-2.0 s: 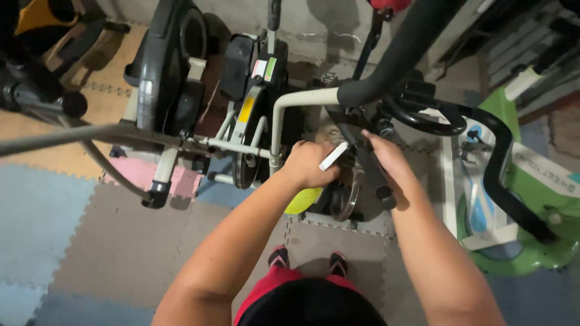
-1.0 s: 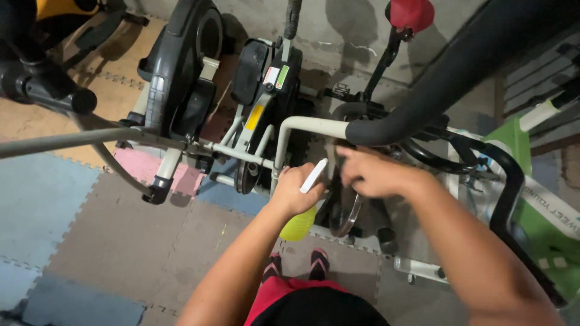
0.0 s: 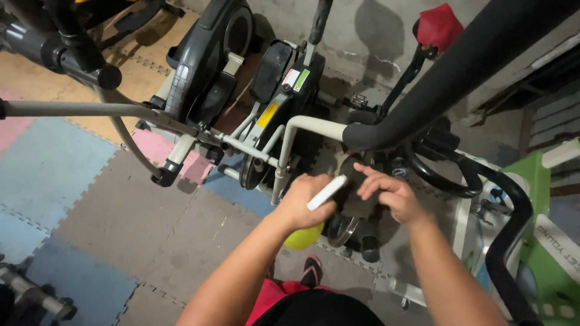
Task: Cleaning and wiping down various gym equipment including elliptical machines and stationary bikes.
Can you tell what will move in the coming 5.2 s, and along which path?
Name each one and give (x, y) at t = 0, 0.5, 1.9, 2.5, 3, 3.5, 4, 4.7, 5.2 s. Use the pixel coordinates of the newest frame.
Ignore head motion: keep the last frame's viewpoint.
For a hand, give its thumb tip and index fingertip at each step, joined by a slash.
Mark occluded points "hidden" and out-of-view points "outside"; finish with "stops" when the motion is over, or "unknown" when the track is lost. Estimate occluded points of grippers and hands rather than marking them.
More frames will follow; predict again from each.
yellow spray bottle with white nozzle: (307, 230) (317, 235) (308, 212) (326, 206) (324, 205) (325, 205) stops
dark brown cleaning cloth: (357, 183) (346, 118) (354, 185) (357, 108) (353, 117) (351, 118) (341, 120) (337, 119) (339, 113)
left hand: (330, 203)/(323, 194) (358, 209)/(351, 191) (336, 185)/(327, 175) (348, 192)/(345, 185) (348, 190)/(346, 181) (351, 191)/(350, 179) (352, 189)/(349, 178) (348, 186)/(347, 175) (349, 186)/(352, 173)
right hand: (381, 200)/(371, 200) (348, 136)/(350, 118) (374, 177)/(356, 179) (364, 132)/(361, 124) (355, 125)/(360, 110) (363, 114)/(366, 110) (351, 131)/(348, 123) (363, 119)/(352, 116) (353, 108)/(337, 110)

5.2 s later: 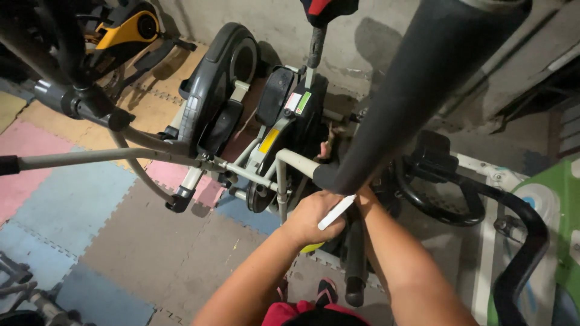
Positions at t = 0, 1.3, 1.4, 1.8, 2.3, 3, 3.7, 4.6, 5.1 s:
yellow spray bottle with white nozzle: (318, 237) (320, 239) (318, 239) (319, 227) (315, 231) (309, 225) (320, 207) (388, 134) (369, 112)
dark brown cleaning cloth: (333, 141) hidden hidden (354, 143) (363, 132) (371, 188) (394, 190) (407, 183) (386, 152)
left hand: (340, 221)/(343, 207) (343, 224)/(341, 211) (342, 224)/(342, 209) (338, 206)/(338, 189) (338, 206)/(345, 182) (335, 201)/(338, 185) (332, 200)/(335, 182) (424, 153)/(438, 128) (390, 124)/(399, 100)
right hand: (347, 135)/(331, 139) (339, 174)/(343, 183) (344, 178)/(337, 179) (326, 161)/(325, 150) (362, 138)/(368, 145) (366, 202)/(372, 189) (384, 202)/(393, 182) (433, 220)/(404, 203) (390, 168)/(390, 148)

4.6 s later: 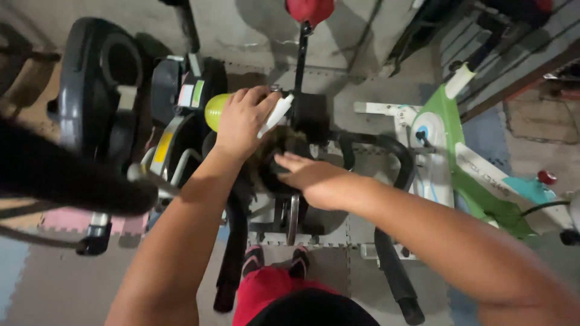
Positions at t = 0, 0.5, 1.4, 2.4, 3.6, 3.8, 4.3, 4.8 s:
yellow spray bottle with white nozzle: (234, 112) (221, 92) (213, 99) (220, 99) (264, 108) (260, 103) (253, 95) (247, 97)
dark brown cleaning cloth: (279, 154) (261, 127) (265, 145) (259, 144) (338, 88) (329, 95) (306, 114) (322, 122)
left hand: (277, 121)/(279, 92) (249, 98)/(246, 70) (242, 99)/(244, 77) (251, 104)/(256, 85) (281, 112)/(279, 83) (282, 104)/(282, 78) (288, 121)/(293, 94) (276, 109)/(291, 88)
right hand: (312, 183)/(284, 175) (269, 142)/(265, 122) (253, 121)/(254, 120) (265, 157)/(264, 156) (344, 111)/(334, 86) (298, 114)/(292, 104) (321, 138)/(298, 135) (353, 136)/(335, 137)

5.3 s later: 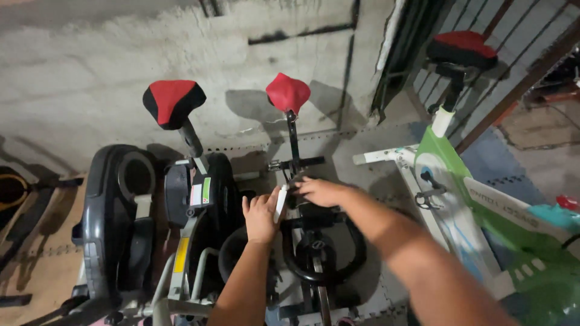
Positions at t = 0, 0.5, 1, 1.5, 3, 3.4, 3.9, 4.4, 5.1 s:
yellow spray bottle with white nozzle: (275, 206) (274, 204) (287, 223) (301, 274) outside outside (374, 305) (374, 293) (357, 306)
dark brown cleaning cloth: (300, 182) (332, 193) (342, 252) (320, 254) (342, 232) (333, 225) (341, 211) (336, 207) (341, 208)
left hand: (279, 214)/(278, 188) (276, 208)/(274, 184) (296, 211)/(288, 188) (309, 249)/(304, 221) outside outside/(370, 301) (382, 302)/(374, 280) (385, 301)/(377, 270) (374, 296)/(372, 270)
right hand: (306, 200)/(294, 197) (344, 190)/(331, 189) (351, 248)/(349, 245) (328, 258)/(322, 251) (347, 228)/(346, 225) (336, 212)/(339, 211) (361, 216)/(351, 205) (351, 212)/(341, 204) (354, 209)/(352, 206)

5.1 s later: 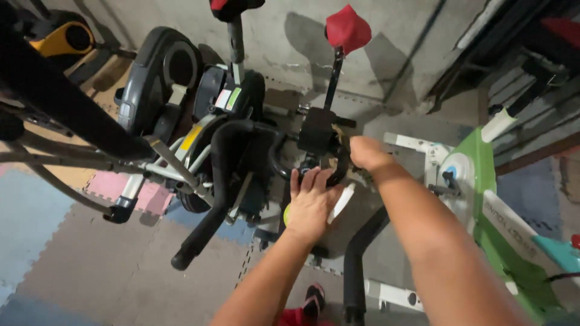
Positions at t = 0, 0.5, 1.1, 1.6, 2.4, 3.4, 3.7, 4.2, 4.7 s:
yellow spray bottle with white nozzle: (313, 210) (312, 210) (311, 216) (312, 215) (318, 212) (273, 219) (274, 215) (272, 214) (266, 220)
dark brown cleaning cloth: (344, 145) (351, 145) (347, 148) (319, 153) (330, 159) (313, 167) (335, 187) (341, 166) (343, 189)
left hand: (332, 211)/(340, 187) (335, 214)/(342, 185) (337, 217)/(340, 192) (342, 204)/(342, 187) (340, 200)/(338, 191) (285, 217)/(285, 196) (284, 215)/(289, 194) (280, 218)/(289, 195) (277, 217)/(288, 195)
right hand: (356, 149)/(355, 148) (360, 160)/(361, 145) (374, 171)/(361, 145) (333, 148)/(336, 150) (350, 166)/(342, 150) (329, 167)/(340, 151) (342, 159)/(358, 155) (363, 163)/(349, 152) (341, 186)/(341, 183)

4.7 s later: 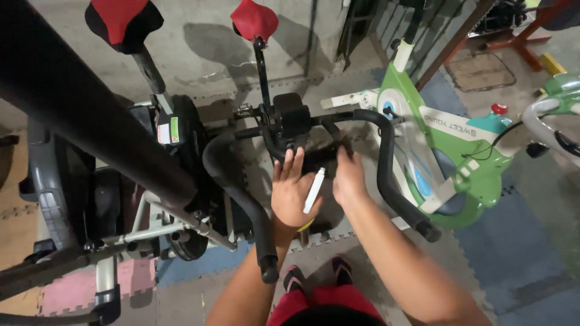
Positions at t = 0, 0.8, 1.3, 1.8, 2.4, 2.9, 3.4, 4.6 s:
yellow spray bottle with white nozzle: (310, 205) (285, 221) (287, 221) (322, 224) (381, 235) (383, 233) (370, 208) (365, 172)
dark brown cleaning cloth: (344, 150) (261, 167) (280, 164) (301, 161) (373, 180) (379, 183) (378, 147) (377, 124)
left hand: (317, 197)/(317, 173) (287, 198)/(285, 184) (301, 201)/(297, 186) (327, 212)/(325, 193) (384, 227)/(380, 205) (377, 219)/(372, 199) (369, 196)/(367, 175) (370, 165)/(369, 146)
right hand: (343, 148)/(339, 147) (269, 164)/(263, 143) (260, 133)/(259, 117) (325, 160)/(302, 161) (404, 171)/(380, 178) (400, 190)/(379, 189) (398, 141)/(382, 140) (400, 126)/(384, 123)

